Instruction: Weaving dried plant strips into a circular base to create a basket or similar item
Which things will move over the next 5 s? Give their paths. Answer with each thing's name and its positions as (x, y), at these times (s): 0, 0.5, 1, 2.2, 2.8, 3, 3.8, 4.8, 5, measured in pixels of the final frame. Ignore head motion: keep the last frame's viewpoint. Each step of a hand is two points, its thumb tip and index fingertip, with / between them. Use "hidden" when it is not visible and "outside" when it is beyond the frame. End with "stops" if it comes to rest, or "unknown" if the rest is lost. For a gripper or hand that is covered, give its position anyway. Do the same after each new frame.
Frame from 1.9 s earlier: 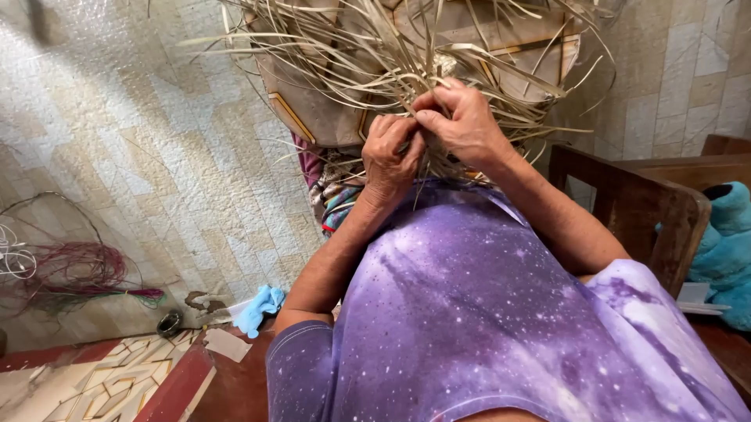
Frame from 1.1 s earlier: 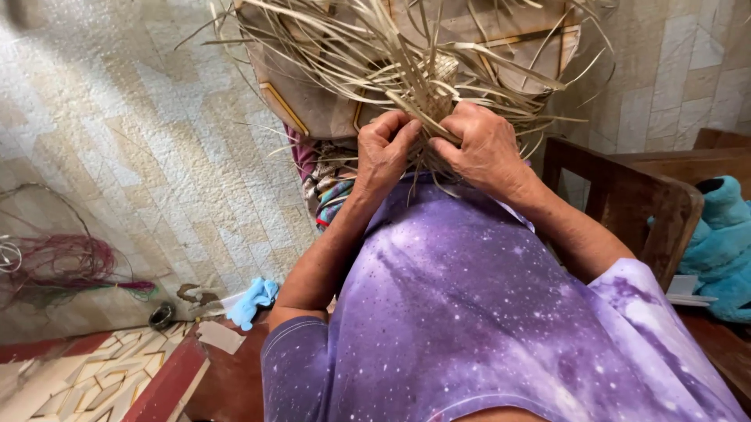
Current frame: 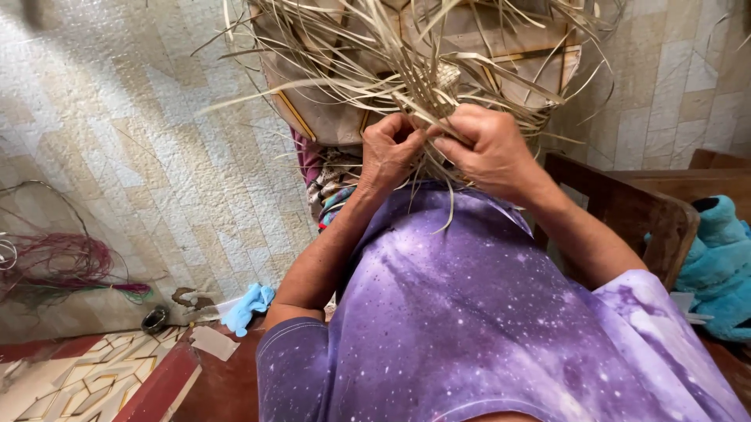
partly woven basket of dried plant strips: (431, 96) (435, 99) (439, 102) (430, 105) (428, 104) (423, 102) (426, 107) (415, 109) (414, 105)
left hand: (426, 131)/(422, 134) (424, 122)/(429, 125) (430, 127)/(427, 133) (419, 124)/(424, 111) (421, 124)/(421, 117) (415, 127)/(420, 121) (419, 124)/(416, 129) (272, 24)/(268, 26) (320, 89)/(293, 97)
right hand: (434, 144)/(431, 137) (428, 141)/(430, 135) (438, 143)/(446, 149) (428, 115)/(425, 113) (425, 120)/(420, 114) (427, 109)/(425, 116) (518, 220)/(444, 218) (415, 160)/(435, 176) (413, 159)/(419, 168)

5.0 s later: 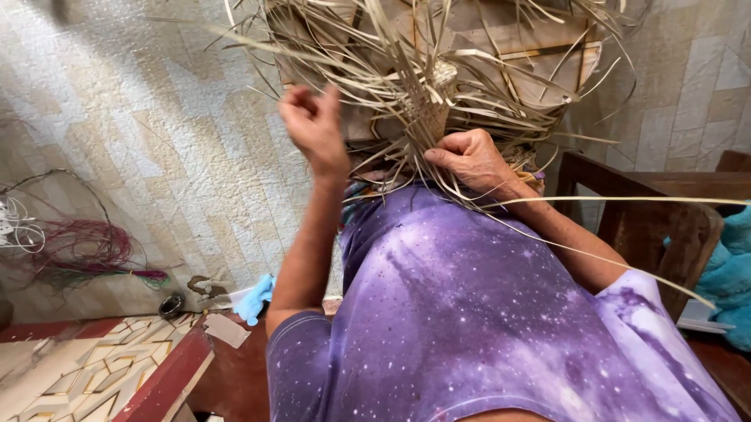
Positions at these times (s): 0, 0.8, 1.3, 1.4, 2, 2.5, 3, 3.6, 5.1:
left hand: (333, 85)/(306, 93) (422, 114)/(412, 110) (423, 111)/(414, 103) (422, 110)/(419, 108) (422, 103)/(415, 123) (397, 113)/(392, 118) (409, 124)/(404, 127) (394, 147)/(392, 140) (405, 127)/(396, 126)
right hand: (424, 157)/(430, 167) (422, 126)/(414, 102) (421, 121)/(423, 111) (422, 120)/(426, 114) (401, 171)/(403, 169) (420, 150)/(441, 147) (422, 147)/(437, 146) stops

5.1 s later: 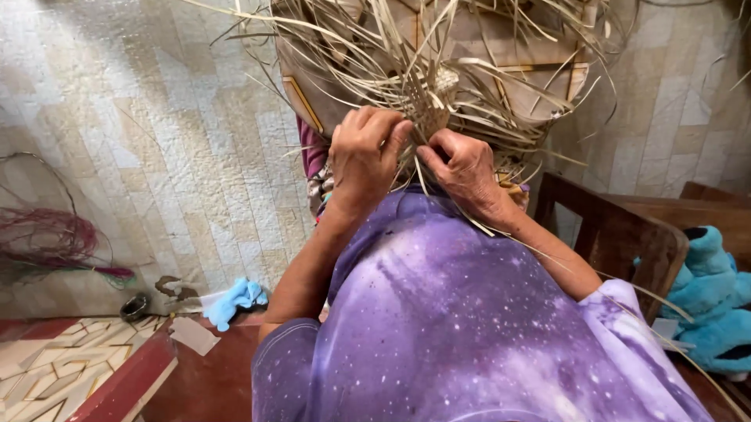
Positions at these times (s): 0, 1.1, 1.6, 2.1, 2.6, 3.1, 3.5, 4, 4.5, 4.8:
left hand: (410, 121)/(401, 121) (411, 134)/(414, 135) (417, 138)/(420, 142) (423, 135)/(424, 137) (423, 137)/(424, 133) (423, 133)/(421, 136) stops
right hand: (419, 149)/(430, 149) (407, 131)/(400, 121) (423, 155)/(429, 154) (444, 157)/(441, 153) (438, 159)/(433, 155) (433, 151)/(424, 116) (425, 136)/(426, 120) (441, 156)/(440, 156) (442, 143)/(442, 141) (439, 154)/(439, 144)

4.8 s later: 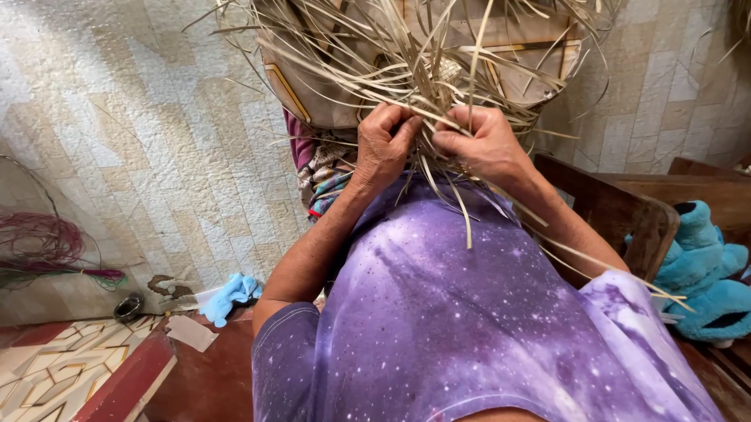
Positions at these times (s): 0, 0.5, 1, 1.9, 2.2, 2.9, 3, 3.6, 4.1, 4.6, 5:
partly woven basket of dried plant strips: (434, 94) (431, 94) (431, 95) (434, 99) (430, 94) (431, 90) (432, 90) (431, 100) (433, 93) (430, 110) (423, 105)
left hand: (417, 117)/(416, 121) (420, 119)/(416, 125) (414, 111)/(418, 119) (425, 119)/(421, 121) (420, 117)/(414, 122) (424, 111)/(428, 105) (423, 112)/(425, 108) (420, 114)/(416, 124) (426, 115)/(420, 120) (366, 55)/(366, 68) (265, 37)/(219, 24)
right hand: (432, 142)/(432, 132) (432, 127)/(430, 109) (419, 139)/(421, 129) (442, 129)/(433, 121) (435, 122)/(430, 97) (422, 113)/(424, 101) (415, 115)/(418, 103) (439, 144)/(444, 133) (419, 170)/(432, 127) (450, 171)/(450, 177) (432, 156)/(445, 172)

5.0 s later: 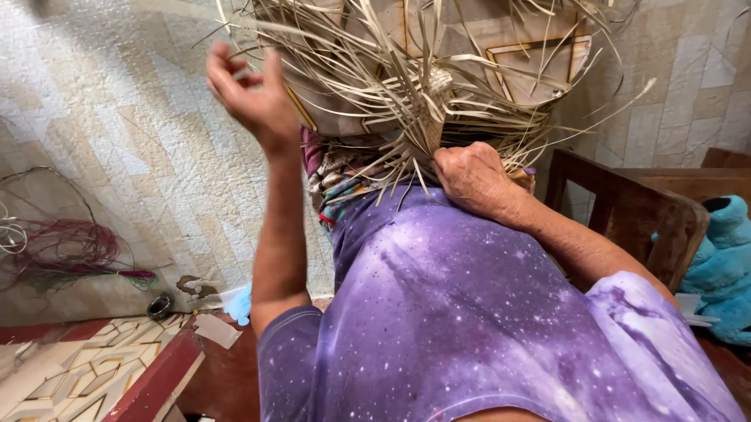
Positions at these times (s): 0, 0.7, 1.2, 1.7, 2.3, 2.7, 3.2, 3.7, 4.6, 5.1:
partly woven basket of dried plant strips: (426, 108) (427, 100) (421, 90) (423, 89) (422, 91) (419, 95) (419, 99) (413, 105) (419, 110) (424, 102)
left hand: (269, 52)/(225, 42) (418, 114)/(410, 115) (409, 116)/(404, 114) (416, 103)/(411, 111) (382, 98)/(398, 104) (414, 157)/(416, 148) (398, 116)/(392, 121) (396, 131)/(396, 129) (415, 138)/(417, 130) (416, 138)/(414, 137)
right hand: (436, 159)/(450, 174) (426, 162)/(440, 164) (410, 120)/(389, 99) (410, 123)/(412, 117) (422, 122)/(427, 121) (418, 133)/(432, 134) (418, 139)/(428, 141) (422, 141)/(432, 143) (392, 118)/(394, 113) (411, 164)/(416, 160)

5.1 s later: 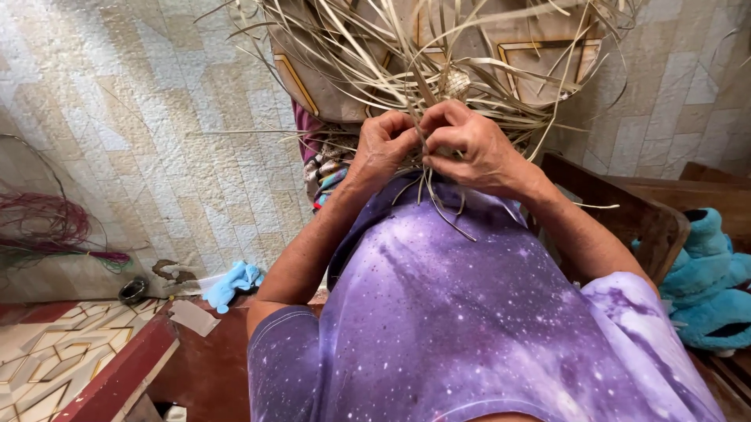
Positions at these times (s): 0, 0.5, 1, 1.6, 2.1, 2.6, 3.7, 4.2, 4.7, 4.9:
partly woven basket of dried plant strips: (438, 96) (446, 100) (447, 97) stops
left hand: (424, 132)/(422, 132) (428, 128)/(427, 129) (428, 122)/(431, 120) (432, 122)/(433, 127) (431, 120)/(428, 125) (434, 122)/(431, 123) (442, 121)/(438, 128) (438, 122)/(433, 128) (438, 122)/(436, 127) (440, 114)/(431, 127)
right hand: (422, 159)/(427, 155) (443, 150)/(441, 151) (453, 131)/(435, 121) (434, 110)/(429, 97) (453, 140)/(449, 139) (450, 139)/(451, 142) (443, 137)/(447, 137) (454, 145)/(456, 146) (458, 123)/(445, 122) (455, 125)/(437, 111)

